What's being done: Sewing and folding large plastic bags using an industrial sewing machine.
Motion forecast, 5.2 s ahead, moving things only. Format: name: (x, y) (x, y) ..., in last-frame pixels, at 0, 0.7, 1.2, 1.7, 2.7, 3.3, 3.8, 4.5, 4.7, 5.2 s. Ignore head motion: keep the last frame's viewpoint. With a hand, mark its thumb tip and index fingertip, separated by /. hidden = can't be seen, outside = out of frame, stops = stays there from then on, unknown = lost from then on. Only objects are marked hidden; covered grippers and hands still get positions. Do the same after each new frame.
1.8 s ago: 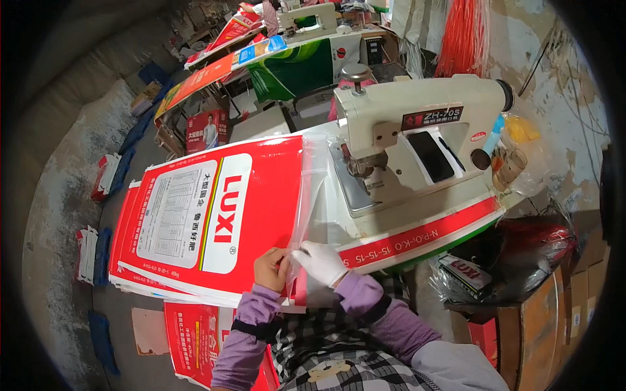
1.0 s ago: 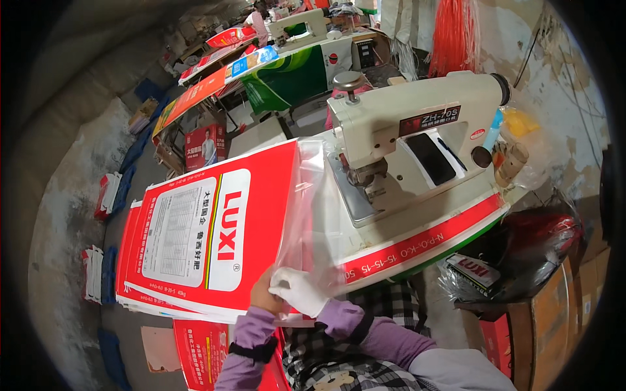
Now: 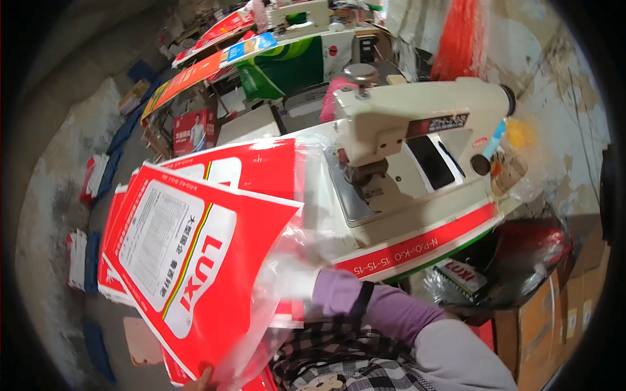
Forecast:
red LUXI plastic bag with clear liner: (191, 259) (197, 261) (168, 277) (276, 247) (238, 209) (263, 227) (253, 219) (244, 207) (253, 210) (254, 211)
left hand: (215, 380)/(207, 367) (196, 371)/(195, 369) (105, 223)/(103, 215) (318, 175)/(329, 173) (306, 312)/(309, 305) (354, 317)/(357, 313) (327, 293)/(332, 273) (339, 302)/(332, 297) (338, 291)/(332, 273) (356, 293)/(349, 295)
right hand: (276, 256)/(271, 254) (314, 214)/(315, 210) (225, 354)/(215, 342) (409, 326)/(408, 312) (312, 273)/(305, 263) (355, 327)/(357, 301) (356, 314)/(367, 284) (352, 286)/(352, 265) (362, 297)/(357, 284) (373, 280)/(365, 273)

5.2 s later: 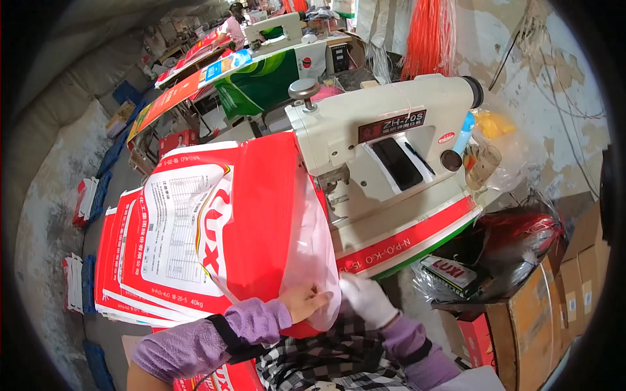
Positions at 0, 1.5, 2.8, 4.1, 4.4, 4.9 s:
red LUXI plastic bag with clear liner: (225, 225) (157, 164) (208, 257) (207, 261) (207, 261) (202, 262)
left hand: (329, 297)/(323, 299) (95, 139)/(95, 134) (322, 247)/(326, 228) (314, 216)/(305, 218) (289, 234)/(284, 230) (322, 230)/(319, 209)
right hand: (341, 284)/(336, 277) (317, 236)/(312, 241) (330, 328)/(332, 331) (325, 326)/(329, 326) (326, 325)/(329, 325) (323, 328)/(329, 331)

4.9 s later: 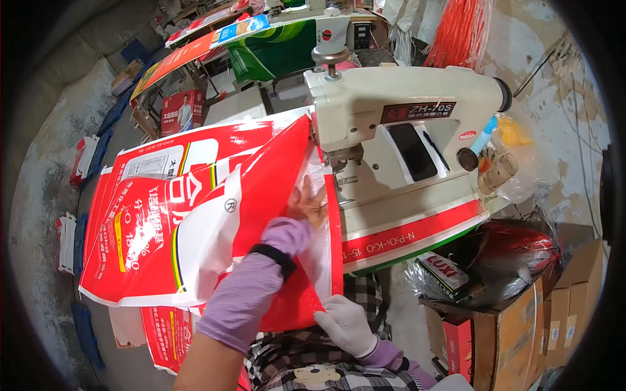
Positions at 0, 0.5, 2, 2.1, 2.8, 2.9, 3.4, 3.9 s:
red LUXI plastic bag with clear liner: (196, 235) (221, 229) (154, 349) (154, 356) (154, 338) stops
red LUXI plastic bag with clear liner: (176, 158) (176, 158) (176, 158) (176, 158) (176, 158) (147, 215) (159, 214) (168, 218)
left hand: (326, 209)/(326, 187) (237, 338)/(215, 303) outside outside (244, 315)/(236, 303) (288, 279)/(276, 264) (278, 259)/(266, 253) (234, 250)/(238, 247)
right hand: (316, 316)/(322, 319) (343, 303)/(342, 304) (234, 310)/(229, 308) (239, 305)/(236, 304) (242, 322)/(238, 319) (256, 333)/(249, 328) (318, 260)/(314, 256) (262, 244)/(267, 253)

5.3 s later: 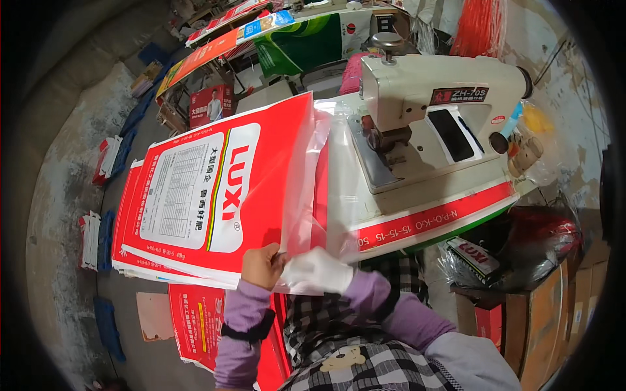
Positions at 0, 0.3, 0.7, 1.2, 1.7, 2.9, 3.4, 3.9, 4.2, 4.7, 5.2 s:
red LUXI plastic bag with clear liner: (215, 191) (210, 205) (216, 224) (217, 220) (189, 259) (283, 133) (266, 175) (283, 177) (290, 185) (277, 146) (265, 173)
left hand: (282, 252)/(278, 255) (251, 310)/(248, 312) (217, 349)/(223, 341) (218, 345)/(208, 349) (113, 205)/(118, 200) (311, 172)/(309, 162) (356, 284)/(364, 277) (358, 313)/(360, 300) (344, 169)/(339, 159) (366, 241)/(355, 237) (382, 287)/(385, 275)
right hand: (292, 269)/(292, 271) (275, 260)/(280, 263) (326, 192)/(335, 178) (343, 191)/(343, 186) (251, 319)/(245, 309) (382, 203)/(378, 188) (376, 229)/(371, 216) (371, 261)/(384, 233) (376, 239)/(390, 205) (365, 191)/(375, 168) (382, 220)/(382, 212)

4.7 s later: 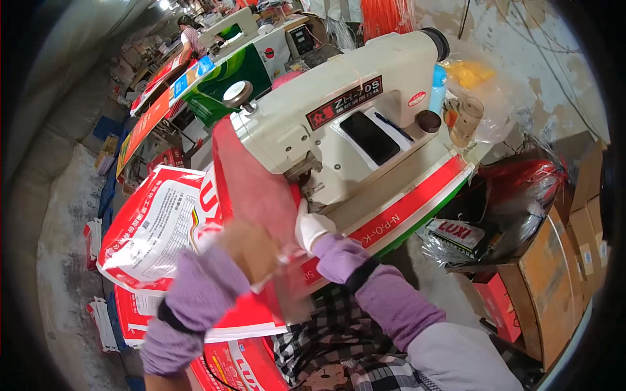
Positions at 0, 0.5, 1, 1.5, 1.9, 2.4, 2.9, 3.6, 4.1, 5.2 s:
red LUXI plastic bag with clear liner: (201, 220) (190, 255) (225, 226) (205, 252) (174, 233) (171, 283) (168, 283) (188, 261) (162, 284) (220, 386)
left hand: (286, 288)/(276, 287) (324, 319)/(323, 308) (252, 276)/(262, 271) (142, 222)/(140, 203) (56, 230)/(54, 220) (341, 276)/(344, 240) (301, 236)/(291, 210) (182, 347)/(176, 326) (168, 352)/(165, 344) outside
right hand: (290, 230)/(295, 204) (307, 257)/(312, 245) (307, 236)/(302, 209) (309, 246)/(309, 228) (261, 309)/(263, 300) (317, 345)/(329, 342) (325, 336)/(334, 339) (317, 301)/(320, 292) (246, 344)/(244, 335) (278, 330)/(279, 329)

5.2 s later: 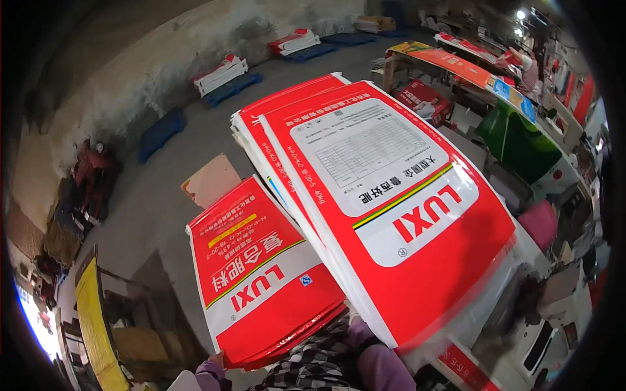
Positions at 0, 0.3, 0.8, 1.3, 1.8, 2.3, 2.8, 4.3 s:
red LUXI plastic bag with clear liner: (259, 274) (292, 292) (292, 292) (292, 292) (292, 292) (292, 292) (292, 292) hidden
red LUXI plastic bag with clear liner: (386, 186) (386, 186) (411, 194) (407, 188) (408, 191) (409, 189) (412, 187) (366, 208)
left hand: (224, 353)/(227, 352) (247, 309)/(248, 297) (428, 325)/(427, 322) (433, 289)/(433, 289) (416, 302)/(415, 301) (412, 298)/(400, 301) (424, 304)/(431, 299) (233, 276)/(243, 265)
right hand: (347, 312)/(346, 311) (325, 326)/(322, 325) (438, 370)/(441, 362) (435, 332)/(433, 336) (410, 313)/(415, 312) (393, 339)/(395, 335) (425, 300)/(419, 297) (448, 309)/(449, 297)

